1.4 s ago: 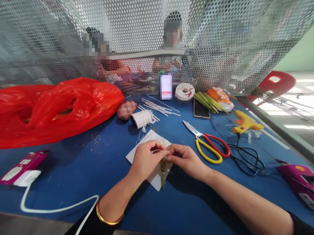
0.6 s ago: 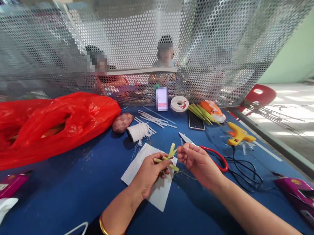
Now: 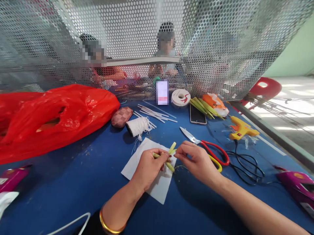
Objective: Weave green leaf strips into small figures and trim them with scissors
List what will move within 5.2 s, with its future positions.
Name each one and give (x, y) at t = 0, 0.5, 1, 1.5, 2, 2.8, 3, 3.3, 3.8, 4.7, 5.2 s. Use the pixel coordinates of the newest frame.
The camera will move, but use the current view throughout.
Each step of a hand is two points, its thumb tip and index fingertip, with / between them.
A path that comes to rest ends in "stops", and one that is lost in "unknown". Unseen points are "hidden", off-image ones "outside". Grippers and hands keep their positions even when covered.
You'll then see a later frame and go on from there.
woven green leaf figure: (166, 159) (165, 158) (156, 154) (153, 153) (151, 149) (159, 153) (159, 154) (159, 155) (159, 155) (155, 153) (162, 164)
red and yellow scissors: (200, 144) (200, 144) (198, 145) (203, 141) (193, 163) (190, 165) (188, 165) (187, 166) (187, 166) (194, 162) (192, 156)
left hand: (171, 153)/(171, 158) (170, 148)/(170, 158) (162, 146)/(161, 150) (159, 146)/(156, 146) (156, 141)/(155, 142) (162, 146)/(165, 148) (163, 147)/(164, 148) (163, 149)/(163, 150) (163, 148)/(165, 150) (158, 143)/(161, 144) (161, 155)/(163, 155)
right hand: (176, 153)/(180, 160) (182, 144)/(182, 145) (212, 156)/(205, 147) (203, 152)/(198, 137) (193, 181)/(187, 162) (185, 174)/(178, 160) (185, 176)/(178, 160) (184, 177)/(177, 161) (183, 175)/(176, 161) (190, 177)/(185, 156) (188, 171)/(185, 153)

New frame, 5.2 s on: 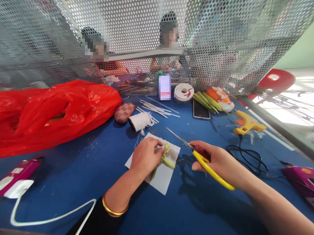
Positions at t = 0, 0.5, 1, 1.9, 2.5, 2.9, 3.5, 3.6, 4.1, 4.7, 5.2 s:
red and yellow scissors: (194, 150) (192, 152) (195, 155) (192, 165) (189, 165) (189, 166) (200, 160) (204, 151) (202, 148) (203, 145) (184, 138)
short piece of white thread: (159, 148) hidden hidden hidden hidden hidden (149, 141) (148, 139) (164, 124) (167, 126) (167, 126)
left hand: (163, 149)/(165, 149) (163, 150)/(165, 156) (161, 150)/(163, 153) (159, 149)/(162, 151) (159, 149)/(161, 152) (159, 149)/(162, 152) (154, 141)/(155, 143) (152, 138)/(153, 142) (158, 129)/(165, 124) (166, 154)/(162, 155) (171, 153)/(173, 151)
right hand: (189, 164)/(187, 147) (187, 165)/(187, 147) (190, 171)/(188, 150) (199, 172)/(188, 156) (196, 172)/(186, 156) (196, 173)/(186, 156) (202, 166)/(195, 151) (204, 156)/(201, 144) (203, 151)/(200, 142) (192, 151)/(192, 141) (172, 149)/(176, 135)

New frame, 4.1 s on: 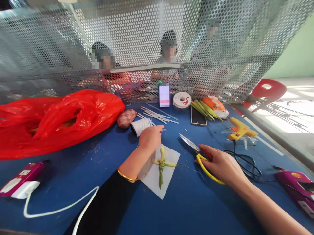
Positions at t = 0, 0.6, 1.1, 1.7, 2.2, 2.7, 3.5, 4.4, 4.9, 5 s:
woven green leaf figure: (161, 165) (163, 164) (167, 162) (169, 158) (150, 147) (155, 151) stops
red and yellow scissors: (200, 153) (199, 149) (181, 143) (188, 138) (189, 154) (183, 161) (181, 161) (179, 163) stops
left hand: (159, 134)/(165, 130) (165, 158)/(162, 160) (170, 157)/(171, 155) (172, 154)/(173, 156) (152, 139)/(153, 140) (158, 144)/(158, 145) stops
right hand: (200, 155)/(198, 147) (188, 154)/(190, 145) (171, 152)/(174, 139) (178, 145)/(179, 135) (187, 168)/(184, 159) (177, 175)/(178, 167) (172, 173)/(178, 171) (171, 171)/(173, 170) stops

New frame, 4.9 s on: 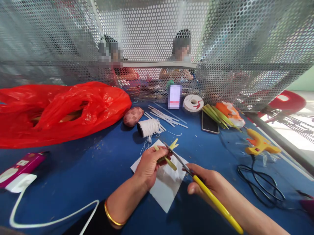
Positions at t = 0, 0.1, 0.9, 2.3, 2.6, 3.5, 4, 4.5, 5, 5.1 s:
woven green leaf figure: (165, 158) (165, 158) (165, 157) (190, 171) (188, 172) (192, 180) (189, 171) (188, 170) (189, 172) (190, 172)
red and yellow scissors: (193, 175) (192, 175) (194, 171) (206, 154) (205, 155) (204, 161) (207, 153) stops
left hand: (169, 150)/(167, 150) (169, 150)/(167, 150) (168, 146)/(169, 149) (196, 176)/(194, 174) (189, 165)/(189, 167) (189, 169)/(187, 173) (193, 171)/(191, 168) (192, 169)/(190, 167) (193, 173)/(191, 172) (193, 173)/(191, 172)
right hand: (183, 184)/(184, 183) (183, 184)/(185, 182) (185, 178)/(185, 177) (193, 164)/(193, 150) (192, 166)/(192, 150) (190, 168)/(189, 154) (193, 164)/(193, 148) stops

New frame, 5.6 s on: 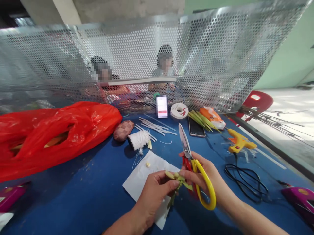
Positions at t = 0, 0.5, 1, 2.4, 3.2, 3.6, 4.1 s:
woven green leaf figure: (178, 181) (177, 182) (173, 176) (169, 175) (162, 164) (145, 152) (149, 156)
red and yellow scissors: (190, 161) (189, 162) (195, 154) (189, 159) (194, 155) (188, 168) (186, 176)
left hand: (182, 182)/(181, 182) (182, 182)/(181, 183) (175, 174)/(174, 174) (170, 168)/(170, 169) (166, 166)/(165, 161) (147, 152)/(148, 150) (152, 155)/(153, 152)
right hand: (179, 173)/(180, 158) (176, 175)/(179, 159) (184, 159)/(185, 149) (178, 169)/(178, 157) (187, 158)/(184, 151) (189, 185)/(177, 168) (188, 195)/(175, 178)

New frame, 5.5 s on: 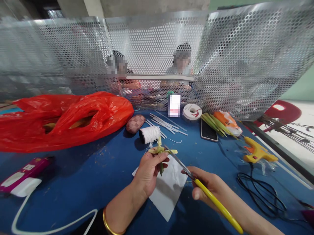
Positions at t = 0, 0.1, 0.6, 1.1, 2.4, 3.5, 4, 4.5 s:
woven green leaf figure: (160, 153) (159, 153) (160, 153) (156, 151) (162, 156) (165, 155) (175, 157) (178, 174)
red and yellow scissors: (194, 179) (192, 179) (192, 179) (203, 175) (190, 185) (198, 172) (203, 164) (210, 180)
left hand: (169, 153)/(164, 150) (168, 153)/(164, 150) (168, 153)/(164, 150) (166, 151)/(161, 149) (171, 155)/(166, 152) (174, 156)/(169, 152) (176, 157)/(178, 157) (180, 163)/(185, 168)
right hand: (191, 192)/(182, 182) (190, 193)/(181, 182) (194, 200)/(183, 186) (205, 199)/(190, 176) (186, 194)/(175, 182) (195, 172)/(185, 167) (203, 167)/(190, 159) (212, 205)/(201, 183)

